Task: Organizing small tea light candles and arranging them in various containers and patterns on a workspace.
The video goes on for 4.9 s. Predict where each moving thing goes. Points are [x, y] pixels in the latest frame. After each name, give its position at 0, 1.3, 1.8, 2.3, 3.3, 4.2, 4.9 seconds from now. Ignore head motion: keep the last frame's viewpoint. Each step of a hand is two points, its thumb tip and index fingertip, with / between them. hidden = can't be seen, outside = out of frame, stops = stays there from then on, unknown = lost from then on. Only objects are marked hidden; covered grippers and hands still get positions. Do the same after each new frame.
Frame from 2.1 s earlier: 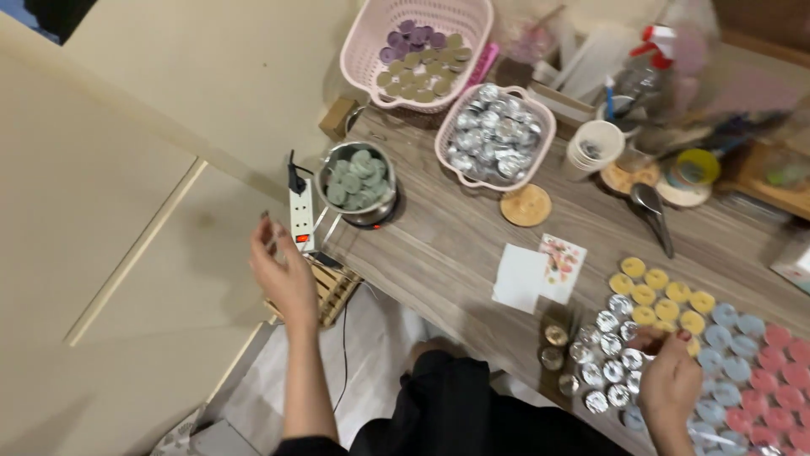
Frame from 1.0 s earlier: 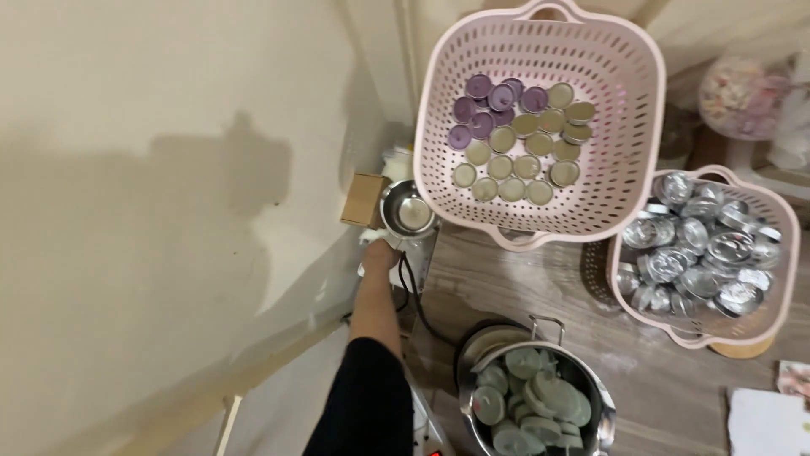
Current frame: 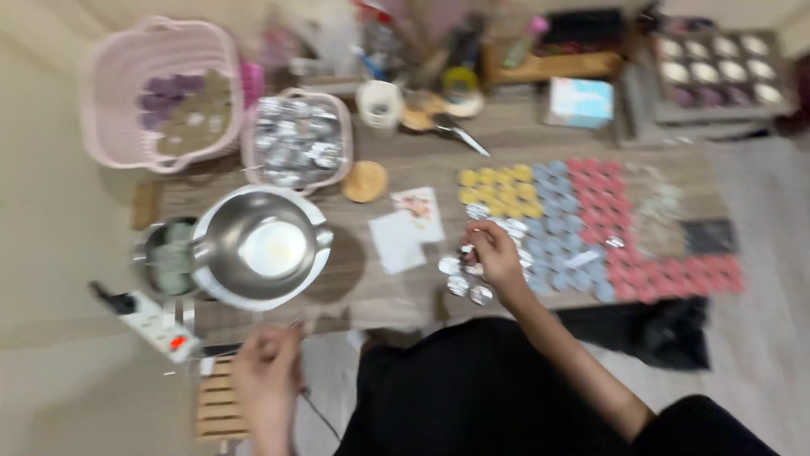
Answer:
small steel melting pot with wire handle: [261, 247] [561, 192] [545, 193] [535, 187] stops
small pink basket of empty foil cups: [297, 141] [297, 141] [297, 141] [297, 141] [297, 141] [297, 141] [280, 145]
pink tea light candle: hidden [735, 230] [756, 224] [775, 204] [573, 210] [572, 166] [533, 184]
tea light cup: hidden hidden hidden hidden [570, 211] [496, 186] hidden
left hand: [293, 333]/[288, 345] [591, 243]/[584, 261] [587, 233]/[543, 232] [637, 221]/[610, 210] [564, 217]/[562, 205] [489, 189]/[482, 171] [308, 162]/[273, 158]
right hand: [474, 234]/[468, 230] [772, 211]/[774, 195] [752, 240]/[757, 217] [773, 210]/[783, 195] [590, 220]/[589, 205] [582, 166]/[580, 163] [623, 179]/[623, 164]

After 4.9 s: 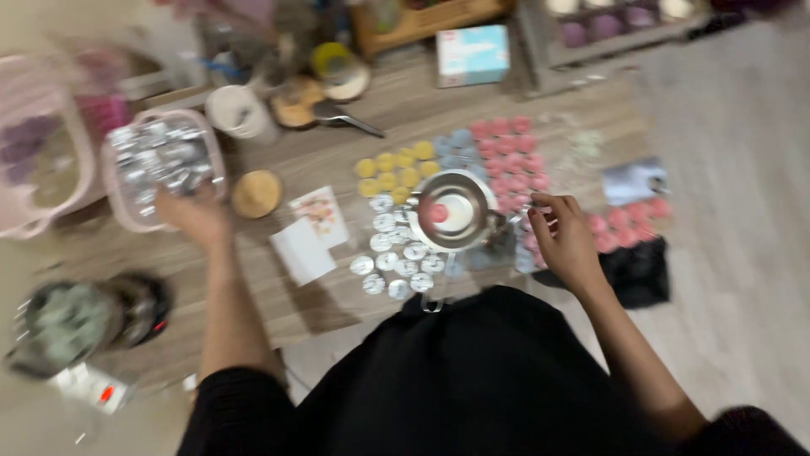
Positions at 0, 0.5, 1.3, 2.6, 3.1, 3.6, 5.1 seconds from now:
small pink basket of empty foil cups: [165, 167] [168, 169] [290, 278] [303, 289] stops
pink tea light candle: [645, 232] [645, 232] [637, 250] [646, 244] [527, 240] [496, 250] [486, 227]
tea light cup: hidden hidden hidden hidden [524, 243] [494, 254] [467, 241]
left hand: [205, 184]/[159, 182] [184, 203]/[184, 205] [319, 325]/[321, 318] [441, 262]/[401, 240] [515, 250]/[512, 230] [488, 259]/[491, 239] [460, 245]/[463, 223]
right hand: [534, 218]/[537, 200] [652, 241]/[674, 240] [623, 267]/[646, 244] [632, 253]/[649, 236] [540, 261]/[531, 225] [513, 263]/[501, 235] [506, 247]/[504, 221]

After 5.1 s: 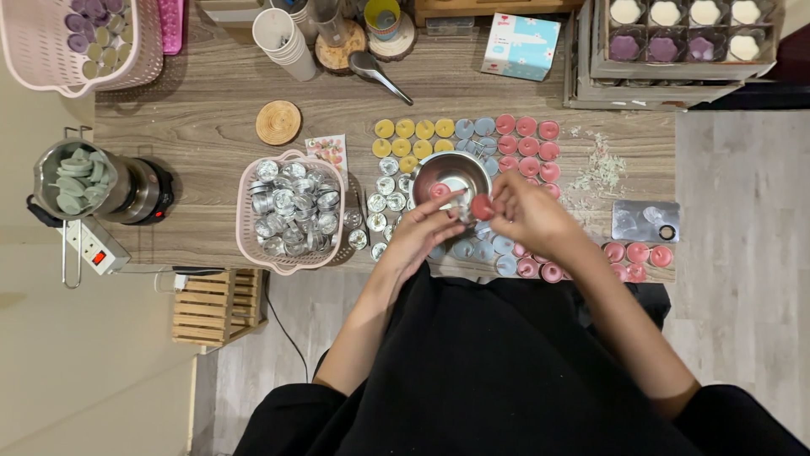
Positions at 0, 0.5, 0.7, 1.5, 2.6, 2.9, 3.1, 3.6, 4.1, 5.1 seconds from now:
small pink basket of empty foil cups: [292, 212] [292, 212] [292, 212] [291, 226] [306, 231] stops
shiny rectangular metal plate: [645, 220] [645, 220] [645, 220] [645, 220] [645, 220] [643, 230] [657, 229] [728, 246] [719, 255] outside
pink tea light candle: [482, 206] [445, 218] stops
tea light cup: [458, 213] [383, 210] hidden hidden hidden hidden hidden hidden hidden hidden
left hand: [449, 214]/[459, 196] [389, 224]/[375, 194] [298, 228]/[271, 216] [278, 232]/[255, 210] [385, 204]/[363, 170] [421, 210]/[403, 172] [427, 213]/[408, 175] [470, 202]/[457, 161] [542, 209]/[538, 167] [672, 259]/[677, 242]
right hand: [491, 225]/[496, 199] [470, 213]/[465, 193] [544, 215]/[540, 203] [635, 267]/[646, 254] [653, 255]/[664, 249] [643, 237]/[663, 235] [654, 233]/[671, 234] [722, 248]/[717, 239] [702, 264]/[696, 256] [791, 234]/[778, 235]

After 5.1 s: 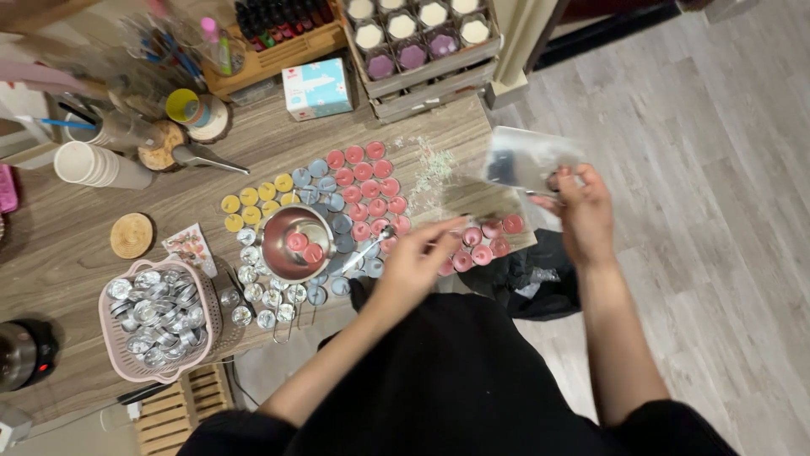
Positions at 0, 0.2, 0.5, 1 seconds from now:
shiny rectangular metal plate: [533, 161] [476, 153] [435, 156] [361, 166]
left hand: [452, 237]/[459, 218] [473, 204]/[473, 190] [431, 193]/[447, 203] [353, 191]/[373, 208]
right hand: [563, 172]/[558, 175] [508, 173]/[504, 176] [475, 169]/[466, 177] [394, 179]/[392, 186]

